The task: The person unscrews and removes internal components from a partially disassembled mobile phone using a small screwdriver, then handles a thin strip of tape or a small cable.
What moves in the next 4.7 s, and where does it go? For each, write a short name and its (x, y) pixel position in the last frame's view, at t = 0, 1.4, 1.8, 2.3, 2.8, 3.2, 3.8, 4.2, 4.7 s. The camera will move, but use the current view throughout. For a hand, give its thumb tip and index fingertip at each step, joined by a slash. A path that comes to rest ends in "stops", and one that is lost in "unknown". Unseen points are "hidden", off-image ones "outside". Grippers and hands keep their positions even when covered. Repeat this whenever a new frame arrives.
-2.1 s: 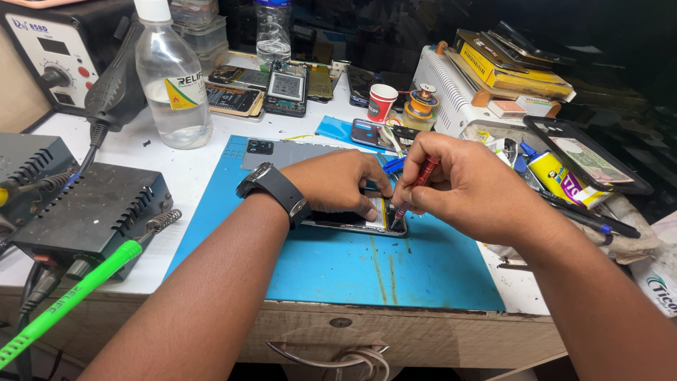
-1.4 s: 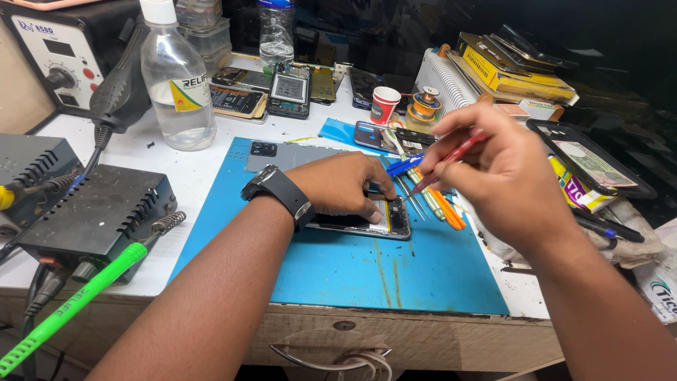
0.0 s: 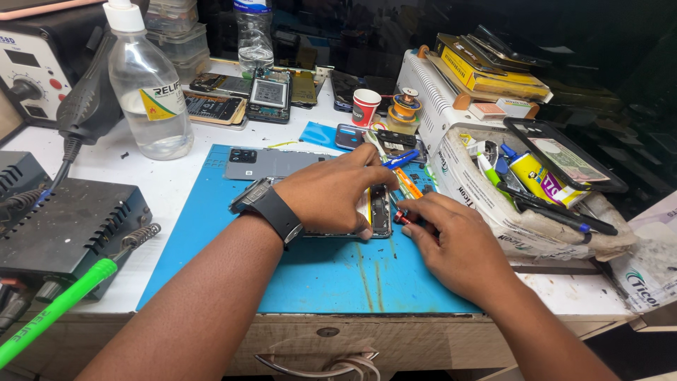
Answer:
red precision screwdriver: (403, 217) (409, 208) (421, 197) (419, 197) (421, 196) (422, 198) (424, 200) (418, 201) (412, 197)
right hand: (405, 230)/(401, 207) (414, 203)/(410, 195) (400, 205)/(417, 189) (399, 207)/(415, 193) (403, 206)/(418, 196) (403, 207)/(420, 198) (406, 213)/(418, 202) (400, 223)/(409, 205) (400, 213)/(408, 202)

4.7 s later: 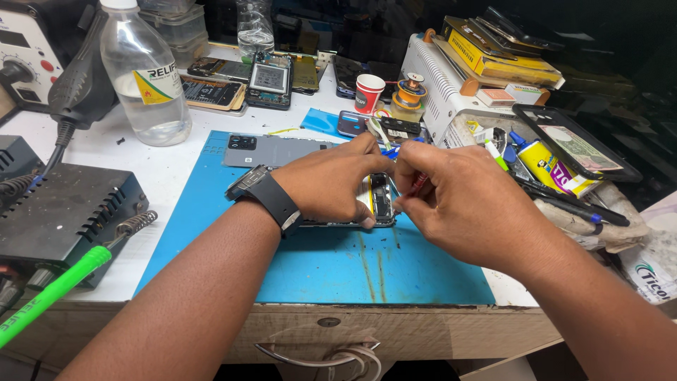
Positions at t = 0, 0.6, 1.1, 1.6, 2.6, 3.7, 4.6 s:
right hand: (404, 203)/(412, 191) (390, 205)/(409, 196) (411, 210)/(434, 196) (406, 205)/(419, 176) (385, 188)/(409, 175) (403, 191)/(424, 179) (407, 196)/(421, 183)

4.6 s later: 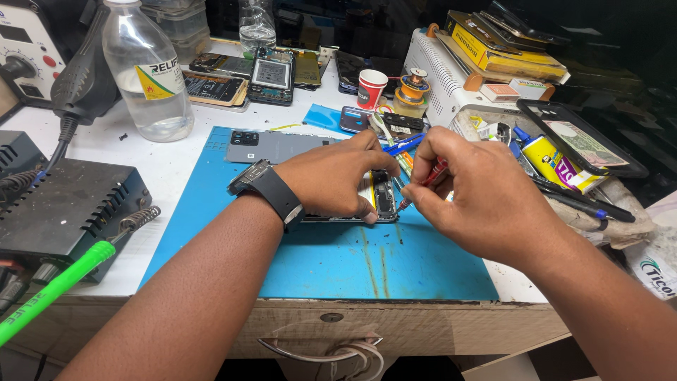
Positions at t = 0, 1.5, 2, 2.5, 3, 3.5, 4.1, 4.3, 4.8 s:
red precision screwdriver: (428, 180) (431, 184) (433, 188) (443, 187) (445, 127) (455, 127) (451, 131) (451, 137) (453, 138)
opened smartphone with exposed battery: (333, 200) (334, 201) (333, 201) (334, 201) (337, 201) (317, 200) stops
left hand: (369, 229)/(394, 175) (368, 229)/(393, 175) (369, 227)/(394, 174) (369, 227)/(394, 176) (372, 227)/(385, 198) (375, 218)/(382, 213) (391, 233)/(395, 216) (393, 232)/(398, 214) (395, 208)/(384, 205)
right hand: (410, 193)/(424, 180) (418, 198)/(429, 189) (418, 202)/(421, 186) (430, 194)/(438, 168) (444, 107)/(472, 78) (447, 112)/(478, 91) (439, 123)/(465, 99) stops

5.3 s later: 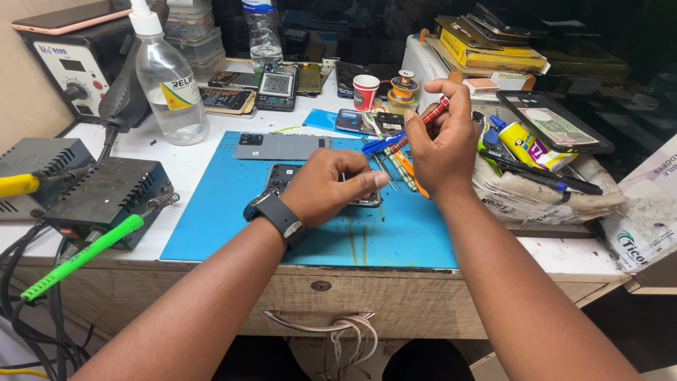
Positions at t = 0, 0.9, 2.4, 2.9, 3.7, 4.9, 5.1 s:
red precision screwdriver: (422, 123) (398, 147) (391, 160) (391, 162) (385, 164) (384, 147) (383, 146)
opened smartphone with exposed battery: (323, 185) (324, 186) (323, 184) (322, 183) (322, 183) (309, 181) (309, 182)
left hand: (382, 180)/(362, 195) (360, 186)/(360, 175) (360, 186)/(358, 172) (362, 183)/(358, 171) (361, 185)/(354, 173) (378, 187)/(382, 183) (384, 193)/(379, 185)
right hand: (410, 114)/(430, 89) (389, 140)/(391, 115) (375, 164)/(401, 160) (371, 166)/(396, 156) (372, 168)/(400, 158) (353, 164)/(379, 150) (359, 152)/(379, 147)

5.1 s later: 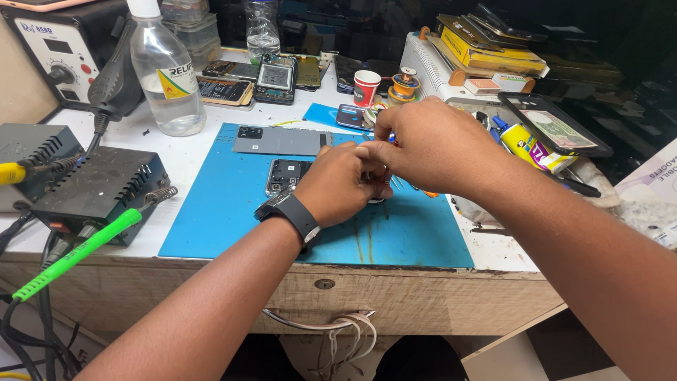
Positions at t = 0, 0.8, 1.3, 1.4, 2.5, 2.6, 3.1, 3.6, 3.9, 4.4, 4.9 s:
red precision screwdriver: (390, 146) (394, 146) (395, 155) (396, 157) (400, 154) (399, 159) (398, 156) (398, 155) (397, 156) (398, 153) (388, 119)
opened smartphone with exposed battery: (312, 180) (314, 180) (315, 180) (314, 180) (333, 183) (333, 183) (332, 183) (333, 184) (333, 184) (333, 184) (327, 184)
left hand: (388, 194)/(383, 185) (392, 193)/(382, 185) (391, 195)/(383, 181) (386, 199)/(383, 188) (340, 148)/(344, 148) (340, 148)/(345, 148) (342, 148)/(346, 148) (343, 148)/(347, 148) (342, 148)/(347, 149) (344, 149)/(347, 151) (325, 128)/(330, 126)
right hand: (366, 151)/(385, 147) (388, 157)/(386, 145) (391, 173)/(386, 160) (393, 174)/(390, 162) (392, 175)/(396, 151) (387, 163)/(406, 156) (384, 168)/(396, 154) (399, 169)/(392, 160) (394, 170)/(390, 162) (390, 171)/(389, 157) (373, 131)/(386, 99)

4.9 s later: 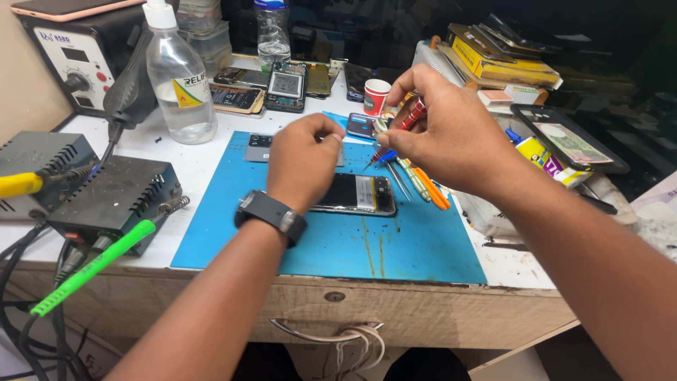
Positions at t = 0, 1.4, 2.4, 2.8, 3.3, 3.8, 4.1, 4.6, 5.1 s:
red precision screwdriver: (400, 129) (317, 129) (320, 147) (320, 152) (314, 153) stops
left hand: (335, 136)/(340, 134) (294, 174)/(302, 175) (315, 176)/(315, 169) (316, 179)/(315, 170) (316, 177)/(313, 173) (314, 176)/(311, 174) stops
right hand: (385, 141)/(398, 108) (305, 134)/(310, 100) (322, 126)/(324, 131) (319, 128)/(321, 139) (313, 126)/(314, 141) (312, 134)/(309, 144) (312, 128)/(313, 140) (312, 128)/(312, 141) (306, 134)/(307, 142)

